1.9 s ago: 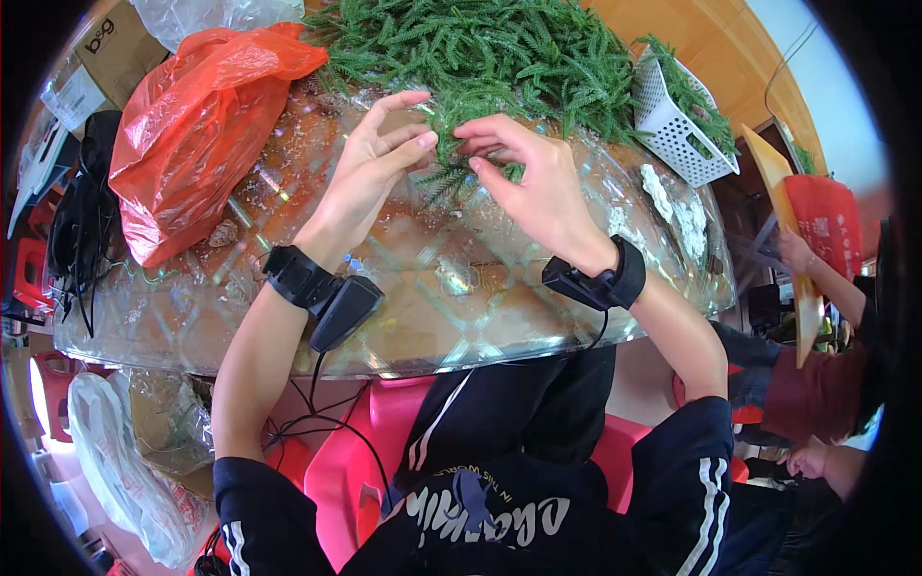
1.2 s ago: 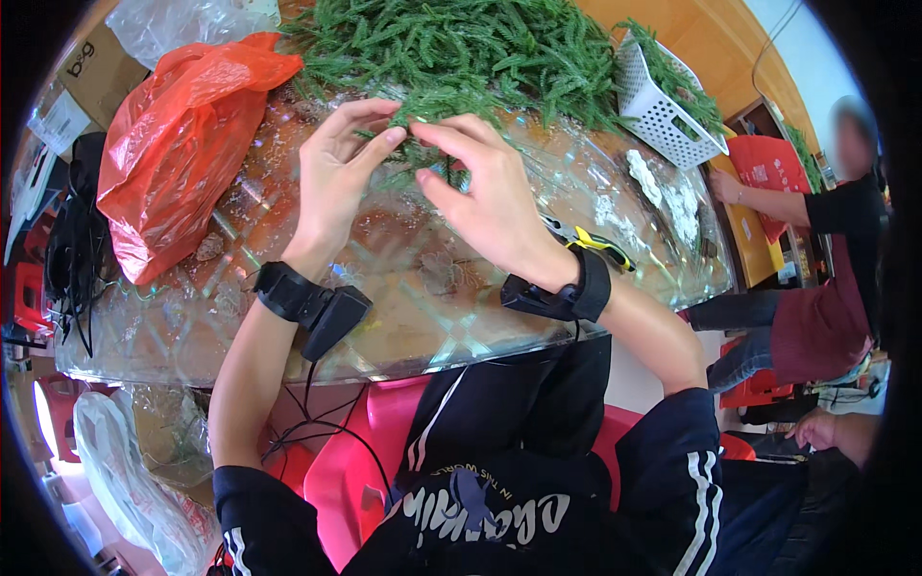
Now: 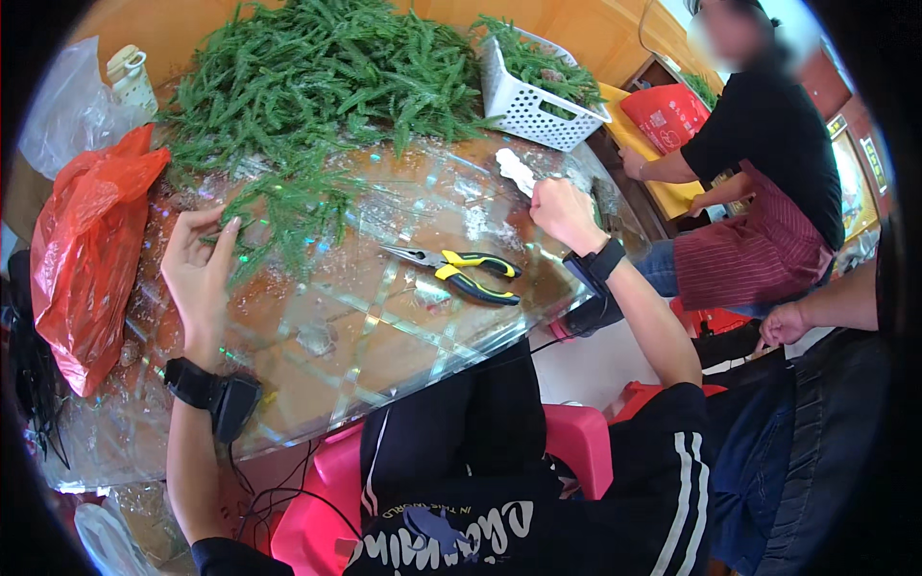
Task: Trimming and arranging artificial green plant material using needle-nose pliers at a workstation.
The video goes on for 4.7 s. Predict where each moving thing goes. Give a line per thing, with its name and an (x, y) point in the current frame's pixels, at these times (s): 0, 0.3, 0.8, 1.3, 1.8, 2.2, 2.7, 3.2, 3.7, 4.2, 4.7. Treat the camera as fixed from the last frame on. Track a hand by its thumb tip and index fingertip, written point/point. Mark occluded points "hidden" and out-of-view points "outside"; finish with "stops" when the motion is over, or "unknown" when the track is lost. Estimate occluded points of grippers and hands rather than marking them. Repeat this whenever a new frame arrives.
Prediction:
green artificial pine sprig: (281, 210) (273, 201) (243, 190) (182, 180) (134, 189) (111, 198) (102, 205) (113, 202) (299, 163) (328, 185) (324, 194)
left hand: (233, 224)/(221, 211) (235, 220)/(225, 207) (203, 207)/(192, 197) (156, 202)/(146, 199) (128, 206)/(116, 207) (108, 218)/(96, 220) (100, 228)/(89, 232) (110, 220)/(100, 222) (263, 171)/(249, 160) (305, 203)/(292, 187) (312, 206)/(295, 195)
right hand: (543, 208)/(542, 207) (544, 201)/(545, 198) (532, 201)/(541, 195) (509, 179)/(517, 174) (284, 208)/(265, 197) (197, 181)/(180, 179) (170, 178)/(167, 170) (225, 158)/(224, 136) (364, 171)/(363, 138) (363, 208)/(365, 164) (374, 210)/(356, 180)

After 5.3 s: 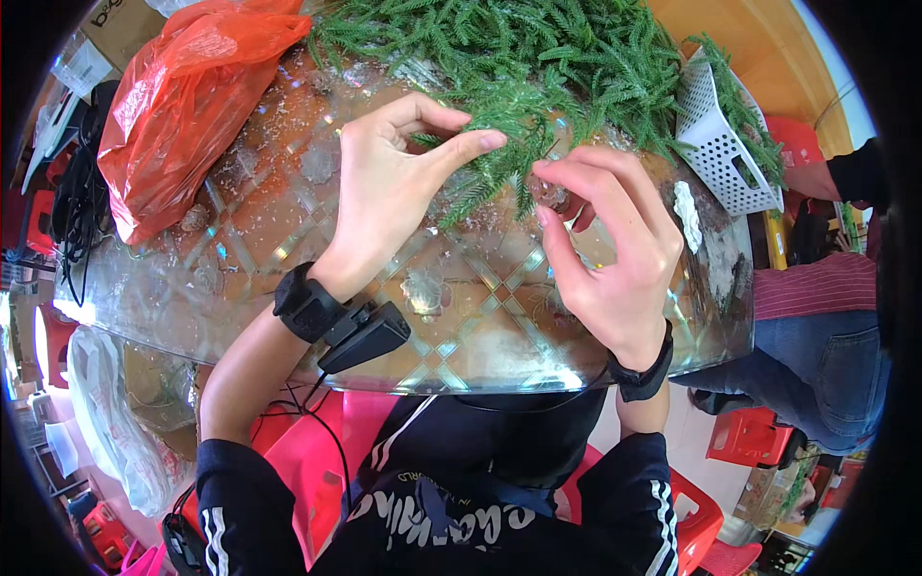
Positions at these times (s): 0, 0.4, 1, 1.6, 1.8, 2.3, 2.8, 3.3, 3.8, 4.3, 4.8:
green artificial pine sprig: (501, 147) (500, 148) (505, 160) (510, 170) (512, 171) (531, 156) (519, 146) (529, 127) (533, 134) (541, 138) (505, 158)
brown pine cone with wire: (549, 189) (554, 191) (547, 202) (550, 184) (560, 187) (578, 182) (608, 197) (582, 193) (607, 206) (641, 206) (580, 207)
left hand: (487, 140)/(466, 128) (497, 142)/(473, 133) (500, 146)/(479, 138) (503, 159)/(497, 137) (508, 158)/(505, 138) (514, 170)/(516, 129) (490, 139)/(477, 116) (507, 144)/(496, 101) (490, 137)/(476, 97) (494, 137)/(482, 106) (477, 114)/(477, 85)
right hand: (557, 209)/(550, 171) (558, 210)/(552, 173) (549, 216)/(546, 181) (549, 209)/(555, 168) (564, 202)/(572, 166) (582, 198)/(593, 164) (597, 206)/(623, 172) (585, 211)/(595, 167) (600, 222)/(622, 174) (623, 222)/(661, 186) (582, 220)/(590, 177)

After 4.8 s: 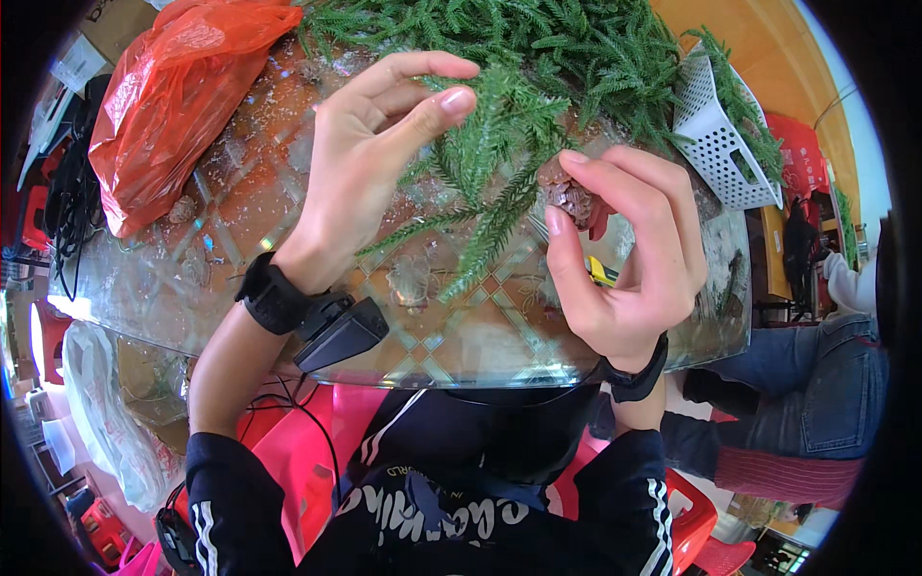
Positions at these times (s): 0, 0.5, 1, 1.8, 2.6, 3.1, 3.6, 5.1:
green artificial pine sprig: (493, 144) (519, 145) (521, 150) (488, 156) (495, 151) (494, 152) (486, 154) (481, 154)
brown pine cone with wire: (571, 194) (569, 202) (532, 199) (525, 180) (528, 173) (524, 178) (517, 169) (522, 189)
left hand: (463, 98)/(464, 69) (483, 119)/(473, 80) (481, 148)/(492, 138) (486, 155)/(465, 73) (512, 231)/(515, 86) (506, 227)/(505, 90) (505, 209)/(499, 94) (481, 155)/(471, 152)
right hand: (573, 208)/(580, 162) (563, 211)/(575, 166) (532, 210)/(537, 177) (531, 212)/(538, 161) (527, 231)/(586, 165) (542, 224)/(568, 179) (544, 230)/(566, 174) (532, 222)/(539, 152)

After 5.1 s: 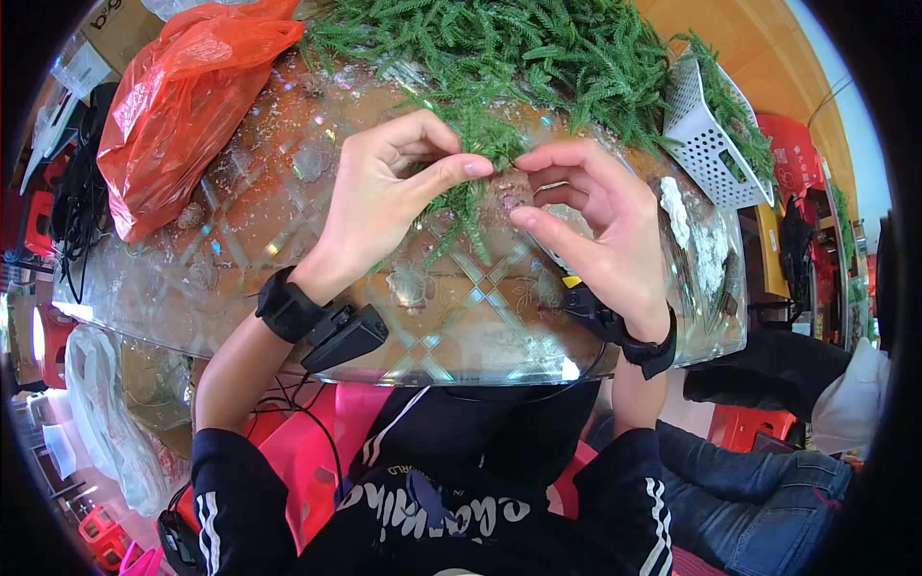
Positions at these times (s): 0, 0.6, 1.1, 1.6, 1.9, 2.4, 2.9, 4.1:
green artificial pine sprig: (473, 161) (472, 165) (477, 161) (480, 198) (491, 202) (504, 215) (469, 138) (449, 169)
brown pine cone with wire: (511, 193) (502, 194) (499, 185) (502, 217) (504, 230) (505, 248) hidden hidden
left hand: (473, 162)/(464, 160) (473, 166)/(466, 152) (484, 164)/(472, 162) (493, 183)/(480, 193) (502, 194)/(479, 200) (514, 214)/(493, 228) (493, 173)/(475, 153) (473, 177)/(440, 147)
right hand: (521, 224)/(526, 158) (513, 219)/(520, 179) (510, 213)/(518, 170) (530, 195)/(536, 172) (535, 192)/(549, 156) (541, 211)/(560, 157) (507, 146)/(547, 130) (509, 141)/(527, 117)

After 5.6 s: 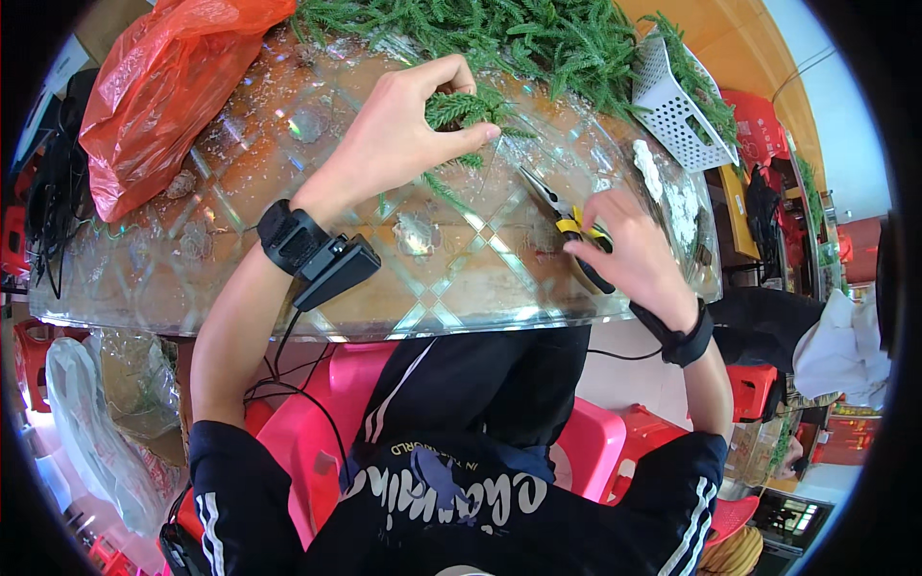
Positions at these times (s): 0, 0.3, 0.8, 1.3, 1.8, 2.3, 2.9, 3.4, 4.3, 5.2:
green artificial pine sprig: (461, 118) (463, 121) (461, 138) (458, 154) (467, 139) (446, 136) (459, 132) (451, 133) (463, 183) (484, 194)
yellow and black needle-nose pliers: (571, 222) (569, 217) (590, 201) (580, 204) (574, 202) (573, 205) (561, 200) (566, 222) (550, 216) (550, 216)
left hand: (486, 131)/(450, 107) (487, 135)/(451, 111) (493, 164)/(463, 128) (494, 187)/(468, 142) (496, 166)/(469, 137) (479, 157)/(448, 127) (474, 150)/(450, 118) (458, 163)/(434, 128) (503, 226)/(475, 184) (504, 214)/(487, 179)
right hand: (582, 235)/(594, 219) (581, 242)/(593, 234) (599, 236)/(619, 221) (588, 246)/(606, 223) (577, 245)/(600, 228) (574, 239)/(608, 227) (566, 246)/(596, 232) (571, 261)/(596, 248) (548, 197)/(579, 168) (574, 196)/(584, 129)

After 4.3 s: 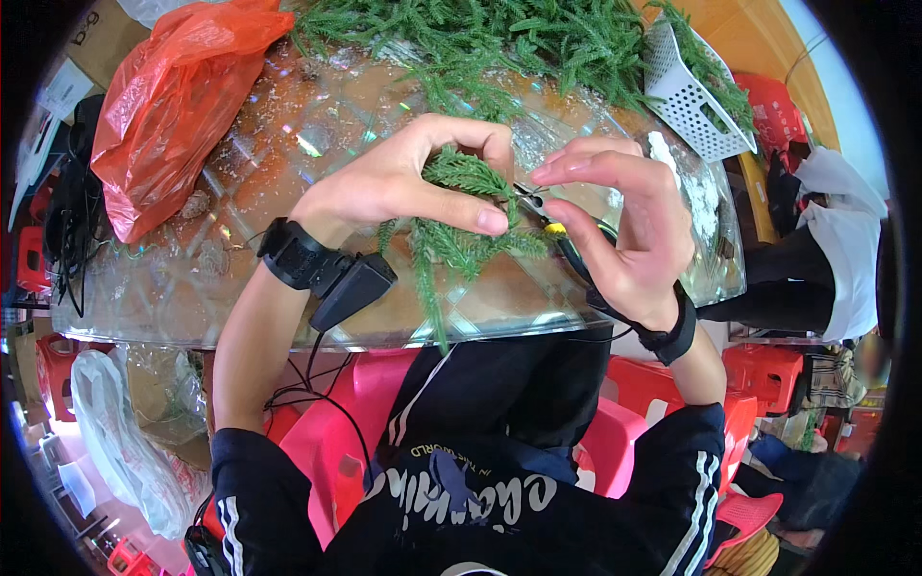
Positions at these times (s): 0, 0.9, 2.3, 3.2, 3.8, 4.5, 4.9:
green artificial pine sprig: (464, 193) (488, 202) (487, 202) (492, 184) (494, 175) (487, 202) (481, 211)
yellow and black needle-nose pliers: (555, 223) (555, 223) (555, 223) (555, 223) (562, 222) (625, 203) (601, 217)
left hand: (506, 236)/(477, 193) (510, 221)/(489, 187) (536, 245)/(482, 202) (487, 212)/(509, 201) (527, 195)/(494, 167) (524, 222)/(494, 193) (523, 221)/(496, 190)
right hand: (553, 202)/(581, 172) (581, 199)/(585, 129) (573, 191)/(575, 170) (563, 206)/(554, 195) (568, 255)/(583, 234) (617, 238)/(639, 227) (606, 254)/(624, 238)

